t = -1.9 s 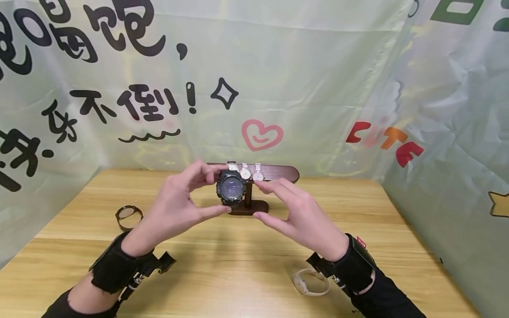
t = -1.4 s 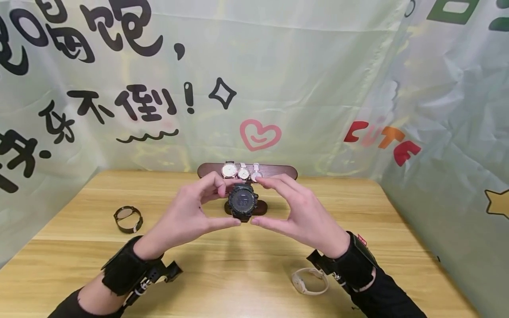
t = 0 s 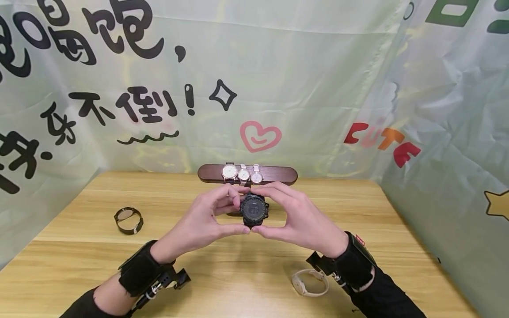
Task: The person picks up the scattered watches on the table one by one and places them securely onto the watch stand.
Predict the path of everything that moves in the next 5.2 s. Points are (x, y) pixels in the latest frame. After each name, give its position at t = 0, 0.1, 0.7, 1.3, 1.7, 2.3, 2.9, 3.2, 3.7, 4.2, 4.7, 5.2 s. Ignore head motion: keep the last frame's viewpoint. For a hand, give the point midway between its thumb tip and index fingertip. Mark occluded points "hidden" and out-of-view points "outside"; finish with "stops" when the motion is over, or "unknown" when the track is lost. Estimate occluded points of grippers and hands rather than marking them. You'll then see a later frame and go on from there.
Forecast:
chunky black sports watch: (254, 209) (254, 209) (261, 203) (279, 188) (296, 178) (308, 172) (306, 174) (303, 173) (298, 175) (290, 175) (284, 176) (277, 175)
left hand: (246, 222) (247, 222) (240, 206) (213, 177) stops
right hand: (255, 211) (256, 211) (265, 206) (282, 192) (298, 182) (310, 175) (309, 176) (307, 177) (302, 177) (295, 177) (287, 178) (281, 178)

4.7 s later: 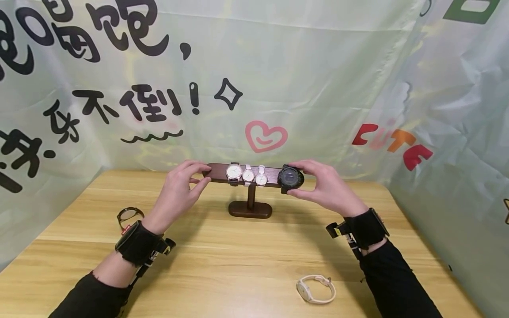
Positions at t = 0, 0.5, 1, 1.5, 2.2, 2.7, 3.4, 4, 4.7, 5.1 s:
chunky black sports watch: (290, 178) (283, 177) (278, 177) stops
left hand: (213, 175) (214, 175) (213, 175) (213, 175) (213, 175) (213, 174) (213, 175) (214, 176) (223, 185) (236, 199)
right hand: (293, 180) (287, 179) (281, 179) (281, 179) (279, 178) (280, 178) (292, 182) (304, 209) (309, 245) (315, 256)

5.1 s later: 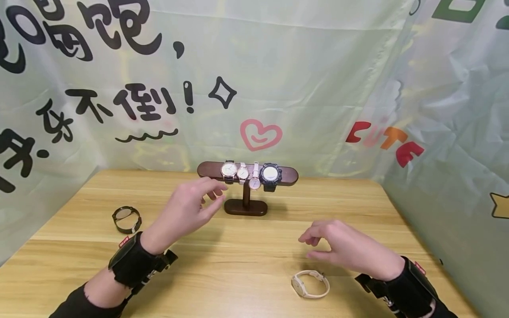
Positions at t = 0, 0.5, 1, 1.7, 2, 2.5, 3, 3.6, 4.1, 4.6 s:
cream strap watch: (309, 284) (309, 284) (309, 284) (309, 284) (309, 284) (308, 283) (306, 281) (300, 274) (297, 273) (294, 273)
left hand: (230, 197) (245, 217) (250, 225) (252, 229) (252, 230) (253, 231) stops
right hand: (308, 252) (309, 264) (308, 273) (305, 276) (305, 277) (305, 276) (302, 274) (297, 268) (294, 283) (294, 281)

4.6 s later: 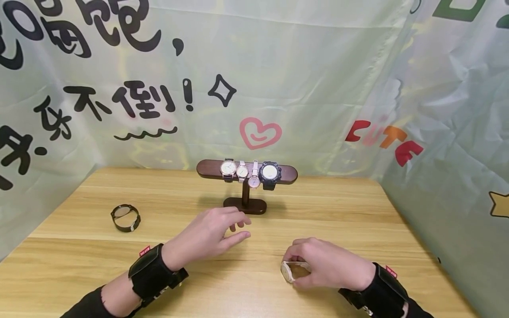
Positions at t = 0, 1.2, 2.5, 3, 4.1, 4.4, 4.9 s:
cream strap watch: (293, 271) (282, 264) (267, 226) (258, 212) (245, 203) stops
left hand: (254, 233) (256, 240) (258, 227) (256, 218) (251, 208) stops
right hand: (293, 280) (282, 267) (271, 232) (262, 218) (251, 208) stops

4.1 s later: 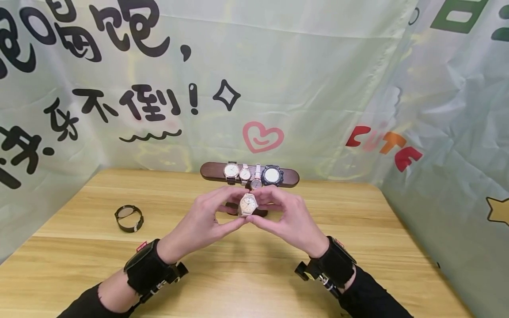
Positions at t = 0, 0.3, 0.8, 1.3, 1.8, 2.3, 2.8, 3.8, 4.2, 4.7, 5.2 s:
cream strap watch: (248, 204) (248, 203) (248, 203) (248, 203) (246, 206) (234, 193) (206, 170) (200, 165) (202, 168) (207, 169) (211, 170)
left hand: (254, 209) (253, 207) (252, 206) (252, 206) (251, 209) (238, 196) (209, 173) (204, 167) (205, 170) (210, 171) (214, 171)

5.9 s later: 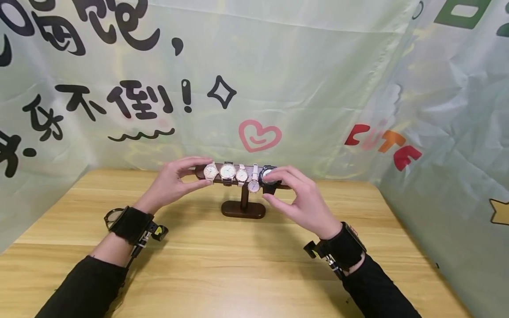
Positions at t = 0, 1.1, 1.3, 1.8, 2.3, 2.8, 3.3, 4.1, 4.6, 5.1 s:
small pale pink strap watch: (254, 185) (253, 182) (253, 180) (253, 174) (254, 172) (253, 175) stops
left hand: (214, 173) (215, 174) (214, 174) (214, 174) (214, 174) (214, 174) (228, 175) (247, 179) stops
right hand: (268, 191) (258, 181) (257, 180) stops

